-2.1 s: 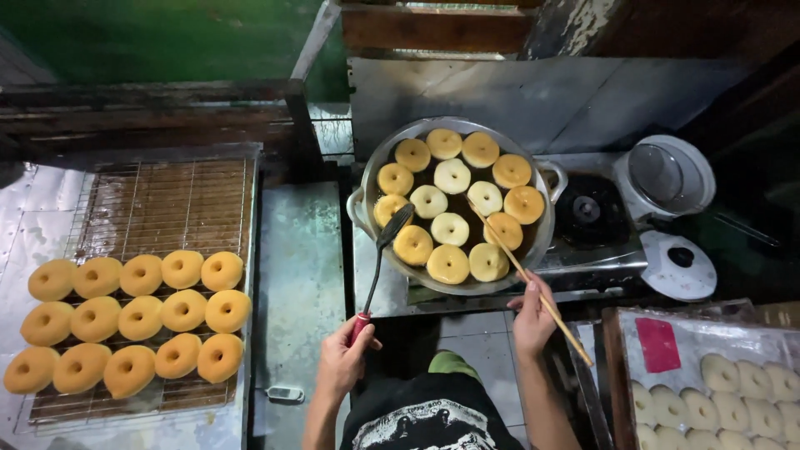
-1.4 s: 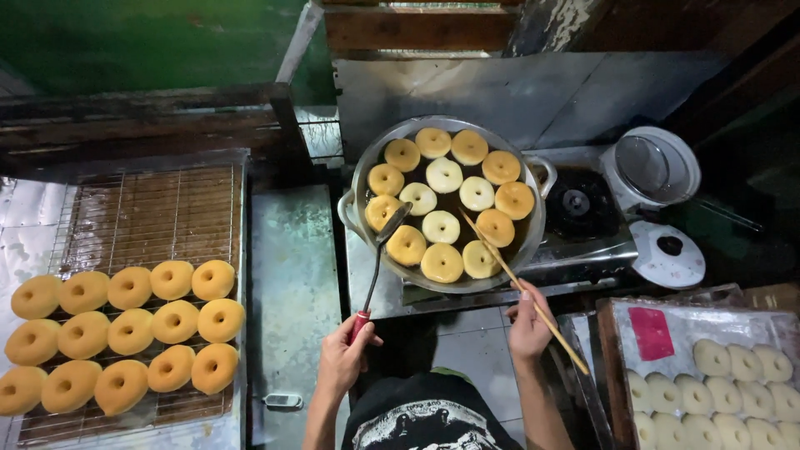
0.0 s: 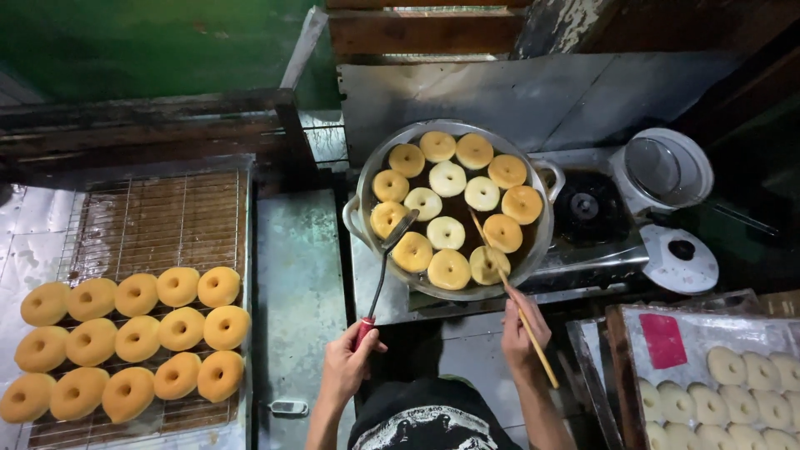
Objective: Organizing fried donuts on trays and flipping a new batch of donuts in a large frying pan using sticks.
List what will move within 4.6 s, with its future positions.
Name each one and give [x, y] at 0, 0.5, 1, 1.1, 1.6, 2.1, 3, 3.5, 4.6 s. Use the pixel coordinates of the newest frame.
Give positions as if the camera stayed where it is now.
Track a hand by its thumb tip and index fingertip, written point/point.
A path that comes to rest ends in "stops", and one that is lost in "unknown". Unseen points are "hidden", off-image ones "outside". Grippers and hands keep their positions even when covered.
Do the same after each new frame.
black slotted spatula with red handle: [381, 271] [398, 268] [400, 268] [402, 267] [403, 267] [400, 267] [395, 266] [388, 263] [389, 261]
long wooden stick: [512, 296] [538, 318] [596, 330] [596, 329] [609, 339] [539, 313] [514, 298] [523, 279] [522, 279]
ring donut: [481, 194] [481, 194] [481, 194] [481, 194] [481, 194] [481, 194] [486, 189] [495, 176] [483, 191]
left hand: [374, 331]/[378, 322] [385, 326]/[389, 327] [389, 327]/[393, 317] [391, 326]/[393, 317] [392, 327]/[395, 318] [391, 328]/[394, 315] [386, 326]/[390, 314] [382, 323]/[385, 310] [381, 322]/[384, 309]
right hand: [511, 303]/[509, 290] [539, 319]/[531, 306] [601, 332]/[591, 321] [599, 330]/[589, 320] [611, 338]/[600, 328] [535, 316]/[532, 305] [512, 307]/[512, 297] [518, 289]/[519, 278] [521, 290]/[519, 279]

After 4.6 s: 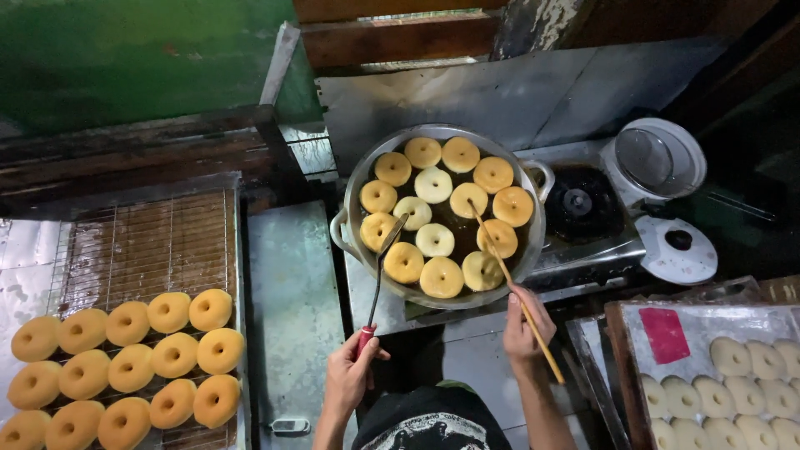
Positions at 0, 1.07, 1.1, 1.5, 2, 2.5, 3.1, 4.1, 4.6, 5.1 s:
black slotted spatula with red handle: [379, 276] [367, 281] [367, 281] [368, 281] [384, 279] [375, 282] [362, 283] [374, 280] [366, 282] [370, 287]
long wooden stick: [514, 289] [473, 252] [473, 252] [488, 265] [512, 289] [525, 264] [501, 263] [558, 306] [517, 293] [532, 309]
ring donut: [432, 185] [425, 169] [425, 169] [436, 187] [443, 182] stops
ring donut: [435, 240] [435, 240] [435, 240] [435, 240] [435, 240] [435, 240] [435, 240] [435, 240] [417, 230] [436, 239]
right hand: [513, 300]/[511, 289] [473, 267]/[472, 252] [473, 265]/[471, 251] [487, 272]/[483, 262] [512, 294]/[507, 282] [535, 263]/[521, 259] [508, 263]/[496, 258] [572, 304]/[554, 299] [528, 294]/[515, 289] [540, 311]/[527, 302]

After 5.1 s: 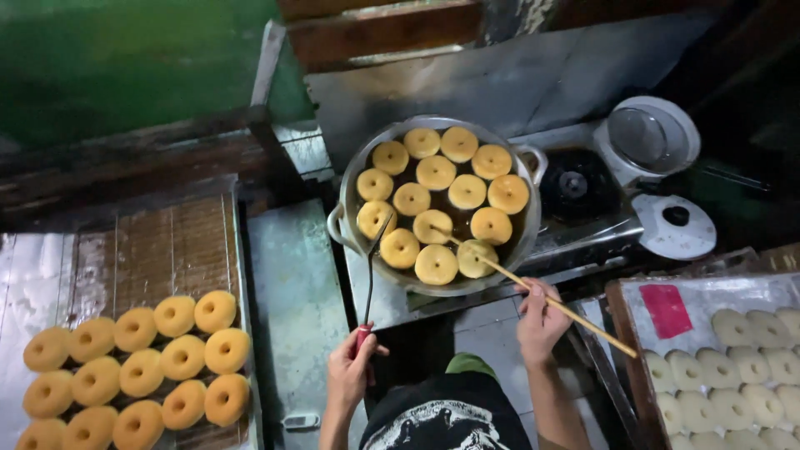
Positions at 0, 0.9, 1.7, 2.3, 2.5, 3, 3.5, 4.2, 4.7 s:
black slotted spatula with red handle: [370, 276] [535, 300] outside outside outside outside outside outside outside
long wooden stick: [530, 289] [711, 449] outside outside outside outside outside stops
left hand: [371, 334]/[377, 324] [508, 343]/[509, 339] outside outside outside outside outside outside outside
right hand: [538, 289]/[525, 282] outside outside outside outside outside outside stops

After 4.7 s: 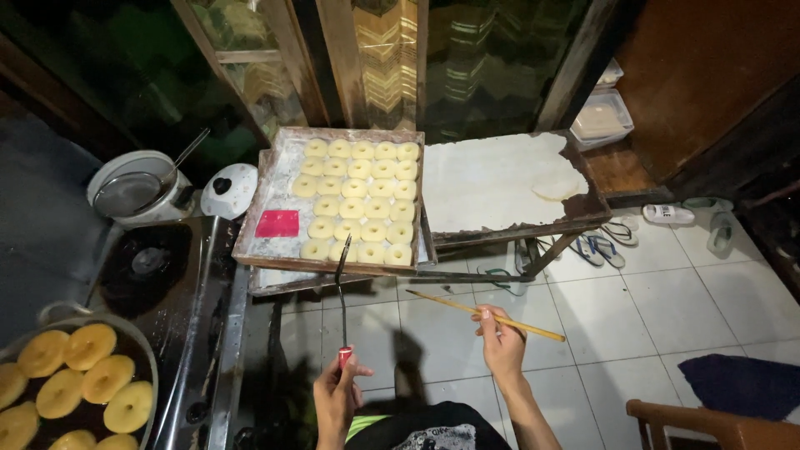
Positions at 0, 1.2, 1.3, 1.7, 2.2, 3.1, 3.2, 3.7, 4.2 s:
black slotted spatula with red handle: [342, 301] [341, 302] [337, 302] [233, 361] outside outside outside outside outside
long wooden stick: [484, 314] [485, 313] [480, 311] [397, 286] [246, 324] [95, 390] [95, 378] [202, 329] [210, 331]
left hand: [352, 355]/[359, 349] [349, 355]/[358, 348] [345, 357]/[352, 349] [260, 404]/[267, 389] outside outside outside outside outside
right hand: [485, 313]/[476, 309] [487, 313]/[477, 308] [483, 311]/[473, 306] [397, 287]/[389, 281] [251, 325]/[245, 319] [113, 386]/[107, 380] [112, 377]/[107, 372] [201, 329]/[199, 324] [213, 328]/[207, 328]

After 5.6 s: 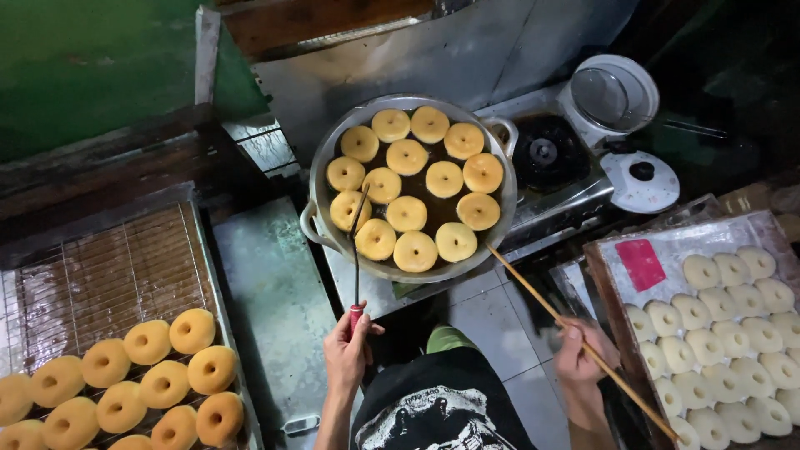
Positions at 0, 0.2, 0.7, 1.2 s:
long wooden stick: [579, 340] [542, 317] [531, 328] [517, 323]
right hand: [571, 328]/[563, 327] [536, 312]/[534, 308] [528, 333]/[525, 321] [533, 342]/[523, 328]

